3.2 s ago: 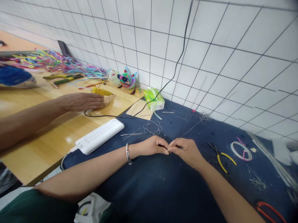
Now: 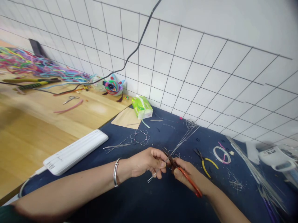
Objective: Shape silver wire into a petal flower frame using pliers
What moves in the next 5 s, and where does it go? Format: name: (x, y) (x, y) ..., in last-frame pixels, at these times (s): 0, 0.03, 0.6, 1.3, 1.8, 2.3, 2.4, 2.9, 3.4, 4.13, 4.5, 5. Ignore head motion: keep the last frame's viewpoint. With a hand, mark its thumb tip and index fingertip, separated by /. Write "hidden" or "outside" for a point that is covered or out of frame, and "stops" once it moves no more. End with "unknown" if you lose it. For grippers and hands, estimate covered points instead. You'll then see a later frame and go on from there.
red-handled scissors: (185, 174) (184, 173) (184, 178) (179, 173) (194, 175) (190, 181) (189, 181) (189, 182) (201, 182) (218, 192) (216, 189) (209, 189)
left hand: (166, 166)/(169, 163) (166, 166)/(169, 163) (166, 167)/(167, 166) (164, 169)/(165, 169) (150, 155)/(153, 155) (131, 147)/(131, 149) (130, 146)/(130, 148) (127, 142)/(128, 145) (160, 143)/(159, 143) (177, 148)/(174, 146) (160, 145)/(157, 144) (136, 142)/(134, 142)

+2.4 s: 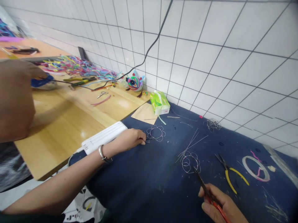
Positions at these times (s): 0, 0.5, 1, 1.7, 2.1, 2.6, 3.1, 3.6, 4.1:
red-handled scissors: (212, 198) (211, 199) (221, 200) (230, 204) (230, 202) (226, 201) stops
bundle of straight silver wires: (189, 147) (189, 147) (189, 147) (189, 147) (189, 147) (189, 147) (189, 147) (194, 145) (193, 124)
left hand: (146, 142)/(146, 143) (144, 137)/(144, 140) (176, 142)/(175, 142) (194, 150)/(191, 147) (175, 145)/(173, 143) (152, 138)/(150, 137) (194, 146)/(188, 146) (195, 153)/(191, 151) (193, 137)/(189, 138)
right hand: (201, 203)/(200, 198) (201, 204)/(200, 198) (212, 195)/(208, 192) (222, 195)/(217, 195) (221, 192)/(217, 193) (218, 189)/(213, 189) (221, 191)/(216, 190) stops

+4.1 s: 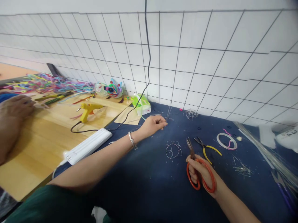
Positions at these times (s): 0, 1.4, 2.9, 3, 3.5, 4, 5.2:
red-handled scissors: (197, 166) (196, 179) (199, 180) (199, 180) (197, 178) (194, 172) (203, 163)
bundle of straight silver wires: (168, 115) (177, 141) (185, 158) (185, 158) (184, 156) (176, 159) (181, 141)
left hand: (166, 125)/(165, 127) (167, 153)/(168, 155) (179, 168)/(184, 166) (179, 168)/(184, 167) (178, 165)/(183, 164) (176, 159)/(181, 158) (124, 136)/(123, 138)
right hand: (191, 160)/(189, 161) (184, 173)/(184, 168) (185, 176)/(186, 175) (185, 176)/(186, 176) (182, 173)/(184, 172) (180, 167)/(182, 169) (197, 162)/(194, 162)

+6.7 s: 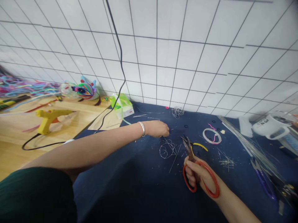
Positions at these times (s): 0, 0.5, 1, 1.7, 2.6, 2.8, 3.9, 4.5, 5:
red-handled scissors: (197, 168) (203, 166) (224, 170) (225, 172) (204, 167) (202, 166) (201, 167) (200, 171) (191, 177)
bundle of straight silver wires: (170, 133) (182, 133) (179, 153) (179, 154) (134, 143) (138, 145) (136, 144) (132, 142) (139, 138)
left hand: (163, 134)/(163, 137) (170, 135)/(171, 137) (175, 158)/(175, 157) (181, 160)/(180, 159) (130, 150)/(132, 151) (131, 152)/(135, 151) (131, 150)/(134, 151) (127, 148)/(127, 151) (133, 150)/(134, 151)
right hand: (189, 162)/(186, 163) (196, 160)/(194, 163) (215, 161)/(210, 160) (216, 163)/(211, 163) (196, 160)/(193, 160) (194, 160)/(191, 159) (193, 161)/(191, 160) (190, 164)/(188, 164) (177, 175)/(179, 173)

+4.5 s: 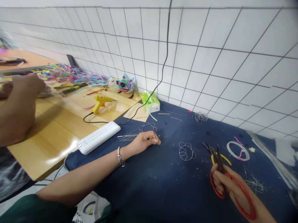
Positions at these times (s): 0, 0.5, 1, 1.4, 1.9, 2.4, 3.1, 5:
red-handled scissors: (226, 181) (216, 183) (202, 181) (202, 182) (195, 177) (186, 171) outside outside
bundle of straight silver wires: (156, 136) (164, 134) (176, 163) (176, 167) (170, 164) (164, 159) (267, 206) (182, 155)
left hand: (158, 140)/(157, 143) (165, 142)/(164, 143) (176, 169)/(178, 169) (174, 174)/(184, 166) (166, 170)/(177, 164) (159, 166)/(170, 160) (274, 216)/(280, 215) (184, 159)/(185, 156)
right hand: (217, 171)/(212, 171) (201, 177)/(202, 176) (191, 177)/(189, 175) (192, 177)/(186, 179) (185, 172)/(180, 177) (172, 169)/(173, 170) outside (281, 182)/(278, 179)

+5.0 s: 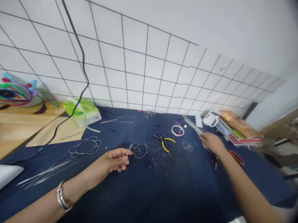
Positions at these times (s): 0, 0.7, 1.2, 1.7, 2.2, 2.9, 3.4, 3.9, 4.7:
bundle of straight silver wires: (128, 154) (105, 151) (105, 149) (105, 154) (113, 173) (45, 155) (38, 169) stops
left hand: (129, 157)/(133, 153) (111, 151)/(118, 148) (111, 151)/(116, 149) (113, 153)/(116, 152) (121, 171)/(124, 169) (57, 154)/(62, 156) (37, 166)/(42, 164) (48, 154)/(49, 156) (106, 155)/(106, 158)
right hand: (195, 138)/(194, 137) (167, 133)/(166, 129) (163, 133)/(163, 129) unknown

